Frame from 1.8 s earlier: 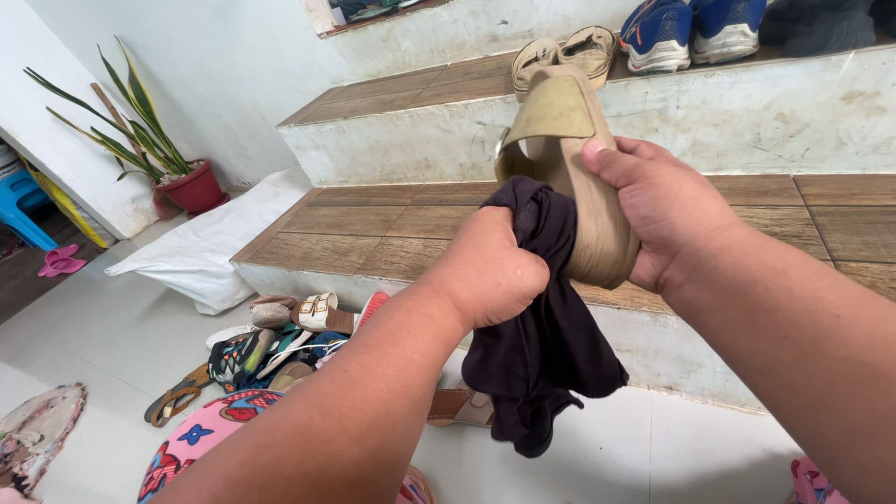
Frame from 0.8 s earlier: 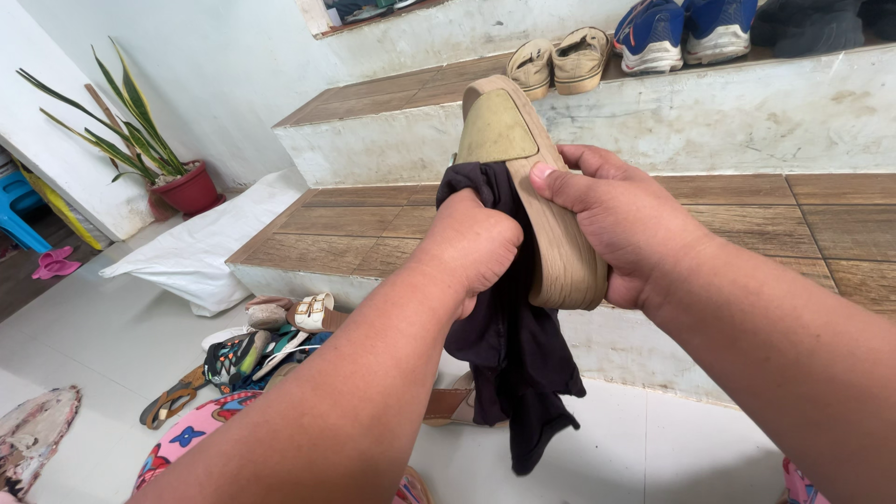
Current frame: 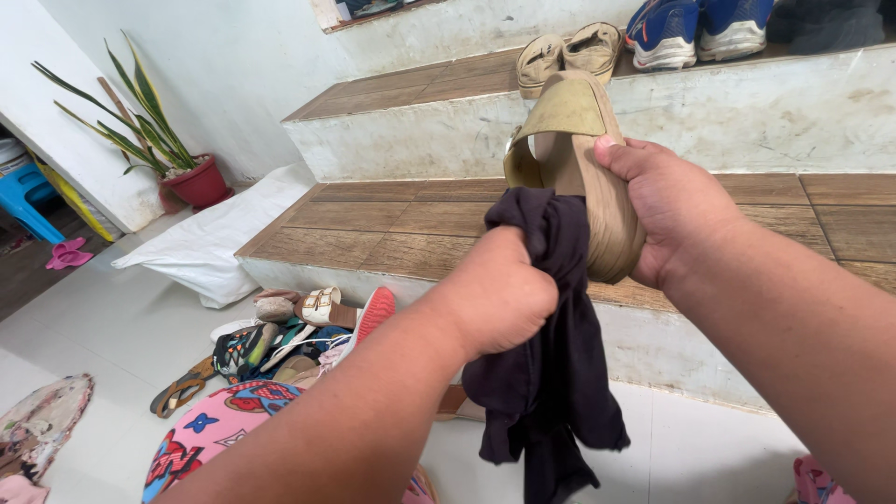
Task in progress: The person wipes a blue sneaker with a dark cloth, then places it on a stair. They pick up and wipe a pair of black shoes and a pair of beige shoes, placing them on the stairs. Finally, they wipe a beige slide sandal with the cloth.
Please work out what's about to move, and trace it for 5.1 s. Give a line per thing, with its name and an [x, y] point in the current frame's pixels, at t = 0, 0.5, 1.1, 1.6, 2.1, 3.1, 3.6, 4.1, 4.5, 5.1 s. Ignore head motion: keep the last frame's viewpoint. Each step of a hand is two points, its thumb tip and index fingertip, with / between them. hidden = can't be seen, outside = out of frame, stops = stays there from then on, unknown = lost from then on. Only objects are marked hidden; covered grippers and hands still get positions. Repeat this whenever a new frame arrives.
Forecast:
beige slide sandal: [580, 174] [565, 179] [572, 165] [593, 157] [555, 172] [570, 190] [554, 197] [580, 189] [541, 214] [560, 149]
dark cloth: [549, 343] [521, 300] [542, 309] [557, 327] [524, 307] [542, 318] [535, 343] [560, 327] [521, 338] [552, 330]
left hand: [545, 292]/[564, 269] [519, 253]/[529, 239] [541, 267]/[547, 243] [554, 267]/[570, 239] [521, 243]/[526, 222] [526, 263]/[530, 248] [529, 285]/[544, 258] [548, 277]/[568, 246] [509, 267]/[513, 244] [540, 284]/[554, 249]
right hand: [600, 138]/[574, 146] [576, 143]/[557, 158] [586, 135]/[582, 130] [612, 126]/[608, 117] [566, 143]/[557, 133] [574, 156]/[545, 170] [554, 163]/[546, 157] [592, 157]/[561, 180] [537, 187]/[531, 186] [565, 133]/[561, 119]

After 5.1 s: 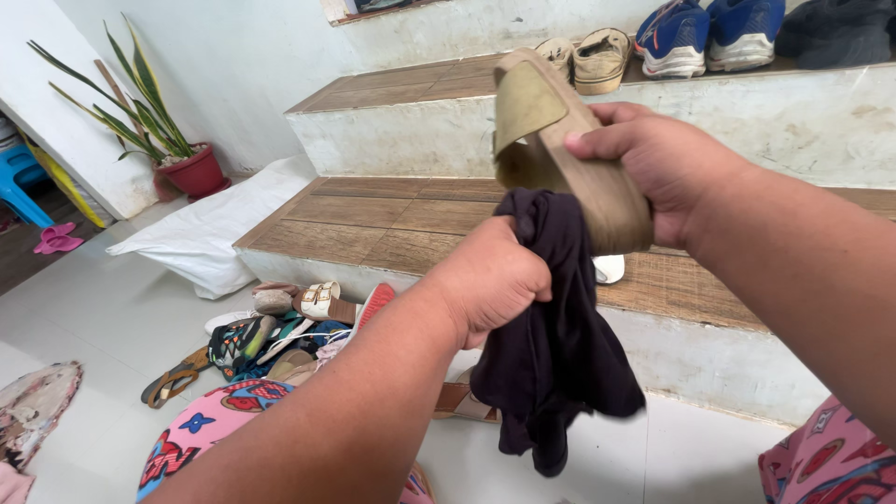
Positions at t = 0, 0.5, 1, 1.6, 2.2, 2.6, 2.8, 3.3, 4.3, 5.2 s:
beige slide sandal: [568, 154] [579, 180] [562, 207] [593, 180] [571, 194] [591, 177] [600, 183] [564, 207] [590, 195] [602, 188]
dark cloth: [554, 333] [565, 294] [555, 338] [561, 347] [534, 330] [562, 355] [564, 350] [523, 318] [565, 334] [566, 345]
left hand: [545, 287]/[559, 253] [558, 255]/[567, 226] [545, 253]/[551, 232] [556, 272]/[582, 261] [542, 279]/[552, 262] [569, 300]/[582, 273] [561, 286]/[588, 267] [529, 267]/[536, 247] [568, 289]/[579, 263] [565, 289]/[577, 270]
right hand: [574, 139]/[569, 125] [589, 160]/[567, 173] [557, 189]/[543, 179] [604, 158]/[579, 170] [582, 172]/[560, 179] [600, 156]/[579, 158] [615, 155]/[582, 166] [561, 183]/[551, 183] [601, 162]/[577, 182] [605, 169]/[598, 165]

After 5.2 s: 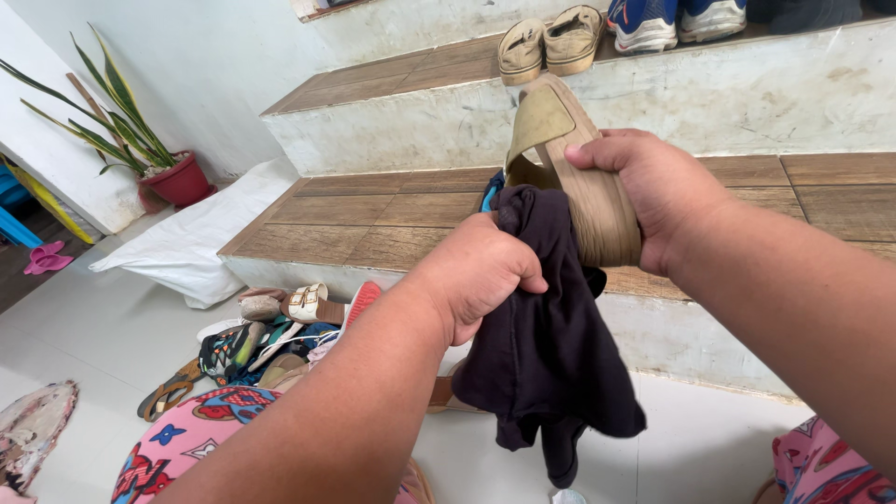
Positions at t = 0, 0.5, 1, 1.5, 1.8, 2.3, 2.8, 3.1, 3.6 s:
beige slide sandal: [574, 171] [553, 184] [558, 172] [587, 176] [568, 177] [551, 163] [534, 167] [520, 176] [497, 212]
dark cloth: [546, 333] [534, 296] [530, 295] [580, 324] [564, 332] [526, 317] [553, 321] [536, 318] [531, 340]
left hand: [541, 277]/[554, 256] [537, 180]/[545, 185] [543, 177]/[547, 180] [585, 231]/[590, 227] [559, 198]/[562, 215] [492, 191]/[525, 208] [509, 168]/[531, 188] [498, 171]/[521, 188] [481, 199]/[490, 207]
right hand: [574, 152]/[569, 147] [552, 164]/[557, 145] [555, 153]/[564, 136] [609, 131]/[578, 150] [583, 128]/[546, 153] [598, 105]/[543, 126] [589, 126]/[530, 152] [571, 146]/[529, 166] [541, 189]/[513, 185]

